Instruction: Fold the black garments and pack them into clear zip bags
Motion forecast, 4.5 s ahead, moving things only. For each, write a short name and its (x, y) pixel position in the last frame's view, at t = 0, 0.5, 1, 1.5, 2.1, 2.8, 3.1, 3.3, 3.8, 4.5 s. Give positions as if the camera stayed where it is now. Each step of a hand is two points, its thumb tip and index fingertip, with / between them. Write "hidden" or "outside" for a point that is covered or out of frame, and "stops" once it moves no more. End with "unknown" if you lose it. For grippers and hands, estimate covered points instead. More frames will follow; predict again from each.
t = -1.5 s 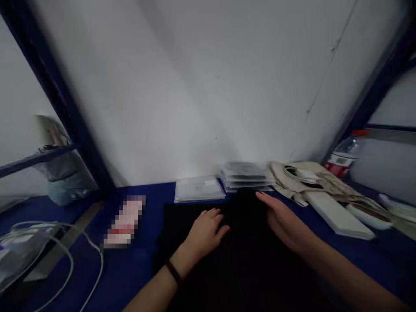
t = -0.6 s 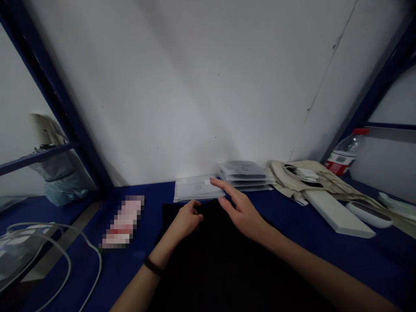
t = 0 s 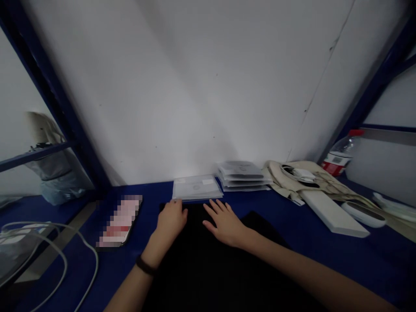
black garment: (198, 223) (195, 224) (195, 224) (200, 223) (218, 212) (216, 208) (218, 211) (219, 187) (229, 181) (241, 174)
left hand: (184, 210)/(182, 206) (177, 234)/(184, 210) (155, 239)/(164, 222) (178, 228)/(179, 210) (234, 243)/(238, 221) (220, 225)/(230, 217) (211, 213)/(222, 201) (196, 197)/(199, 188) (183, 202)/(188, 199) (182, 204)/(194, 204)
right hand: (203, 221)/(204, 205) (203, 221)/(204, 206) (203, 221)/(204, 206) (216, 203)/(209, 197) (230, 201)/(220, 189) (240, 209)/(216, 197) (222, 214)/(210, 200) (225, 196)/(221, 187) (231, 185)/(231, 179) (237, 182)/(241, 173)

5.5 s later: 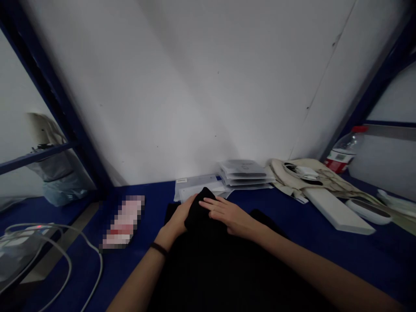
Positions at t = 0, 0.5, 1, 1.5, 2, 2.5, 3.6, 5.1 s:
black garment: (205, 211) (210, 211) (205, 209) (201, 206) (199, 199) (201, 196) hidden hidden
left hand: (201, 213)/(205, 195) (191, 216)/(215, 198) (193, 217)/(217, 197) (193, 210)/(203, 194) (186, 199)/(184, 189) (182, 196)/(181, 204) (179, 201)/(176, 203) (178, 195)/(178, 196)
right hand: (226, 222)/(206, 222) (226, 222)/(206, 202) (192, 203)/(190, 197) (202, 216)/(195, 203) (215, 209)/(203, 201) (214, 207)/(205, 200) (204, 198)/(204, 200) (201, 200)/(188, 187)

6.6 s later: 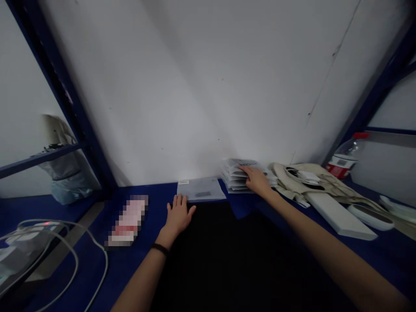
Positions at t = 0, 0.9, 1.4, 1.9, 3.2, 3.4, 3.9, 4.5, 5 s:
black garment: (230, 268) (230, 268) (228, 256) (227, 246) (222, 225) (223, 225) (221, 224) (223, 224) (221, 221)
left hand: (193, 206)/(186, 197) (221, 288)/(216, 237) unknown
right hand: (249, 179)/(238, 169) outside/(263, 260) unknown

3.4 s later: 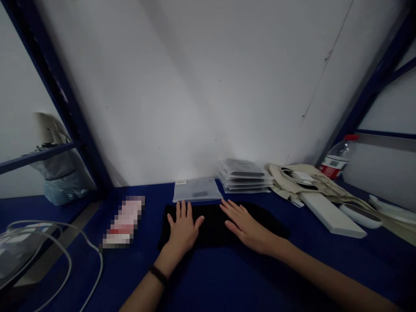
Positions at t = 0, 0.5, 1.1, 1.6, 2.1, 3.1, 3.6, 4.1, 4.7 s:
black garment: (220, 225) (218, 225) (220, 224) (217, 222) (199, 225) (195, 228) (197, 230) (197, 227) (207, 225)
left hand: (200, 216)/(189, 203) (198, 217)/(187, 205) (199, 216)/(188, 202) (224, 232)/(224, 220) (202, 209)/(204, 203) (174, 211)/(170, 203) (171, 218)/(165, 217) (171, 218)/(164, 203) (206, 217)/(202, 199)
right hand: (224, 222)/(219, 207) (217, 221)/(215, 208) (269, 215)/(278, 225) (262, 200)/(252, 206) (200, 233)/(200, 231) (205, 227)/(202, 212) (219, 220)/(206, 214) (233, 218)/(212, 211) (219, 231)/(202, 216)

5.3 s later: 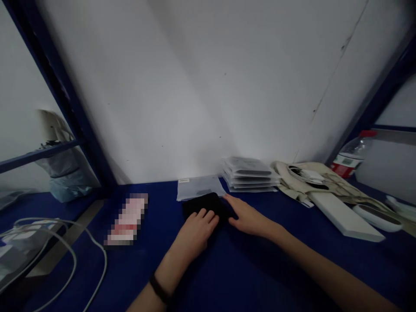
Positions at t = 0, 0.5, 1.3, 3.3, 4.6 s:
black garment: (208, 211) (217, 216) (229, 191) hidden (205, 201)
clear frosted zip bag with white label: (200, 186) (200, 186) (200, 187) (210, 194) (209, 197)
left hand: (204, 232)/(219, 220) (215, 218)/(219, 210) (195, 208)/(201, 199) (196, 217)/(215, 201) (194, 205)/(186, 196)
right hand: (231, 220)/(220, 199) (219, 221)/(210, 213) (234, 198)/(236, 192) (205, 209)/(198, 200) (213, 214)/(199, 213)

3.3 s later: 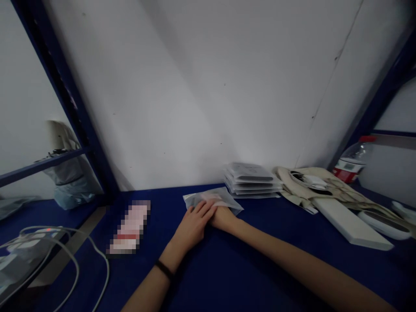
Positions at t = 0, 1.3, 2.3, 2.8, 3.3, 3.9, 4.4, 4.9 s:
clear frosted zip bag with white label: (213, 200) (211, 203) (214, 204) (213, 201) (207, 200) (201, 199) (206, 201) (238, 168)
left hand: (199, 224)/(217, 207) (197, 212)/(189, 203) (202, 214)/(200, 224) (200, 211)/(196, 218) (189, 206)/(183, 212) (185, 207)/(187, 213) (191, 197)/(195, 205) (194, 206)/(195, 214)
right hand: (208, 216)/(201, 207) (216, 221)/(202, 220) (203, 224)/(201, 222) (210, 214)/(208, 217) (216, 208)/(213, 210) (227, 208)/(221, 200) (225, 211)/(209, 197) (257, 176)/(248, 163)

